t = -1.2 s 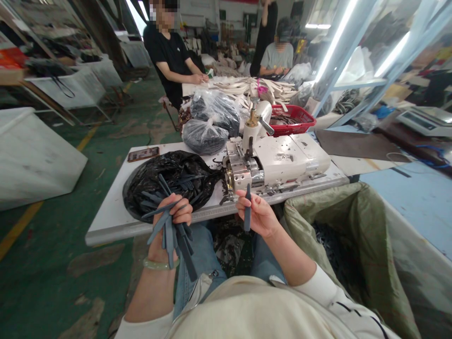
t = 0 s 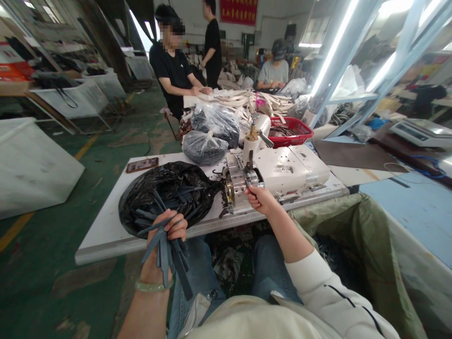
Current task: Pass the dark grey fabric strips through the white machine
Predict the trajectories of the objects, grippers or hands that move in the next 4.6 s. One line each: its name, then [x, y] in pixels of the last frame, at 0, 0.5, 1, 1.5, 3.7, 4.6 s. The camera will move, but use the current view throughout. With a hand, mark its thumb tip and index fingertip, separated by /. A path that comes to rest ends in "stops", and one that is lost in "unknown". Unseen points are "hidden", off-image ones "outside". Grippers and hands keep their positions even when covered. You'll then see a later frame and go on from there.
bundle of dark grey fabric strips: [165, 237] [170, 238] [186, 232] [192, 241] [194, 242] [172, 242]
dark grey fabric strip: [249, 185] [266, 185] hidden hidden hidden hidden
dark grey fabric strip: hidden hidden hidden [218, 209] [195, 236] [248, 182]
left hand: [171, 210]/[163, 224] [174, 212]/[166, 224] [193, 210]/[184, 222] [200, 214]/[194, 225] [202, 214]/[203, 221] [178, 212]/[170, 225]
right hand: [247, 184]/[248, 192] [265, 182]/[268, 189] unknown

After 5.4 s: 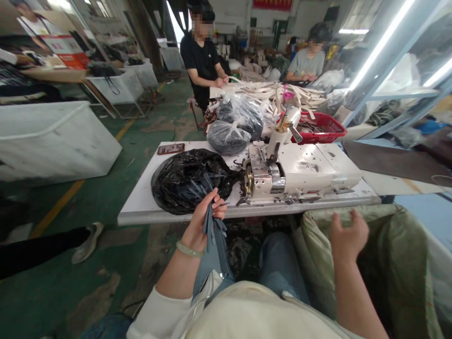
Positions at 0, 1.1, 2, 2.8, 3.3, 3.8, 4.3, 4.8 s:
bundle of dark grey fabric strips: [211, 215] [217, 221] [221, 215] [206, 214] [218, 213] [192, 213] [194, 211] [196, 211]
dark grey fabric strip: hidden [247, 195] [241, 211] [281, 173] hidden hidden hidden hidden
dark grey fabric strip: hidden hidden hidden hidden hidden [249, 232] [258, 219] [262, 225]
left hand: [218, 190]/[213, 202] [228, 194]/[231, 200] [237, 201]/[227, 211] [217, 195]/[216, 197] [226, 191]/[224, 195] [197, 190]/[197, 193] [200, 192]/[201, 194] [201, 192]/[201, 195]

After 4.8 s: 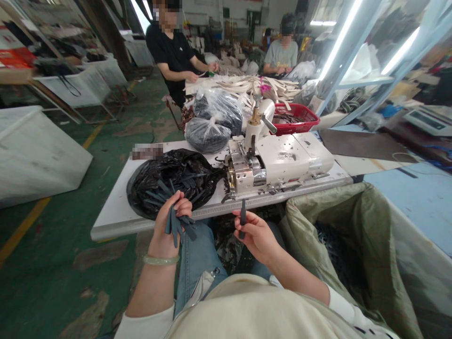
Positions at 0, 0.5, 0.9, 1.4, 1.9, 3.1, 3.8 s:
bundle of dark grey fabric strips: [175, 215] [173, 216] [174, 215] [174, 215] [186, 210] [180, 214] [180, 213]
dark grey fabric strip: [243, 218] [246, 209] [251, 177] [255, 171] hidden hidden hidden
dark grey fabric strip: hidden hidden hidden hidden hidden [230, 197] [246, 198]
left hand: [180, 195]/[179, 197] [179, 195]/[178, 198] [179, 194]/[178, 198] [179, 195]/[177, 197] [192, 189]/[189, 193] [189, 198]/[187, 199] [188, 198]/[185, 199]
right hand: [240, 228]/[237, 213] [246, 207]/[244, 206] [248, 177]/[249, 184] [256, 167]/[257, 171] [320, 204]/[332, 199] [240, 189]/[240, 193] [245, 188]/[239, 192]

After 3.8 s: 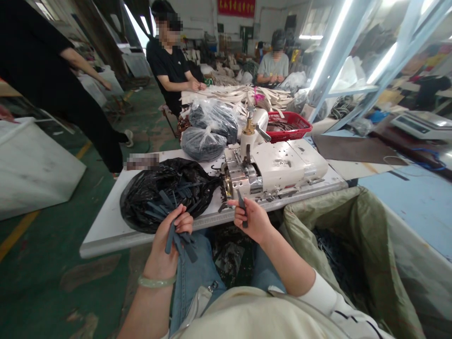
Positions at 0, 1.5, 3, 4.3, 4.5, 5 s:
bundle of dark grey fabric strips: [175, 226] [183, 226] [200, 231] [200, 230] [214, 234] [201, 236]
left hand: [183, 210]/[180, 211] [191, 206]/[189, 209] [216, 219]/[214, 227] [218, 218]/[220, 222] [233, 226]/[235, 231] [220, 221]/[224, 228]

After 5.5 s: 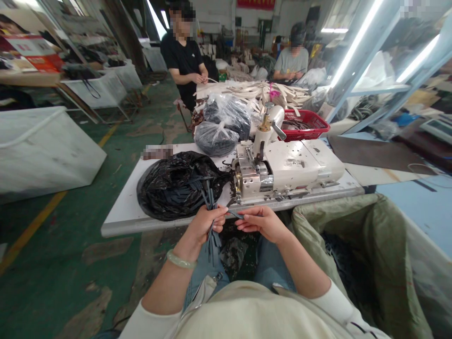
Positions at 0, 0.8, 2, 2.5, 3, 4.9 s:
bundle of dark grey fabric strips: [211, 221] [212, 220] [196, 219] [194, 221] [202, 217] [103, 232]
dark grey fabric strip: [236, 216] [245, 226] [258, 175] [292, 180] hidden hidden
left hand: [231, 209]/[223, 213] [234, 210]/[224, 213] [209, 205]/[205, 211] [207, 204]/[204, 210] [216, 200]/[212, 208] [121, 221]/[119, 228]
right hand: [245, 219]/[238, 215] [242, 217]/[231, 225] [257, 175]/[259, 181] [291, 179]/[288, 185] [309, 233]/[308, 238] [141, 175]/[143, 167]

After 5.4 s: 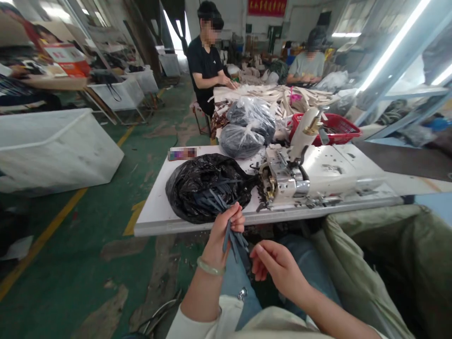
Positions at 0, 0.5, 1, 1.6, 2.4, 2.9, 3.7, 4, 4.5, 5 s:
bundle of dark grey fabric strips: [230, 228] [270, 231] [268, 237] [264, 227] [265, 225] [250, 224] [255, 228] [270, 234] [266, 248] [268, 239]
dark grey fabric strip: hidden [284, 241] [296, 248] [292, 238] [291, 233] [295, 178] hidden hidden hidden hidden
left hand: [240, 204]/[237, 211] [283, 210]/[280, 222] [288, 223]/[275, 224] [285, 217]/[275, 218] [286, 215]/[282, 218] [265, 209]/[265, 212] [272, 214]/[272, 218] [290, 225]/[290, 230] [287, 237]/[289, 243] [287, 222]/[284, 231]
right hand: [256, 246]/[251, 259] [286, 249]/[288, 260] [299, 243]/[286, 252] [286, 231]/[287, 237] [291, 229]/[286, 238] [293, 177]/[296, 184] unknown

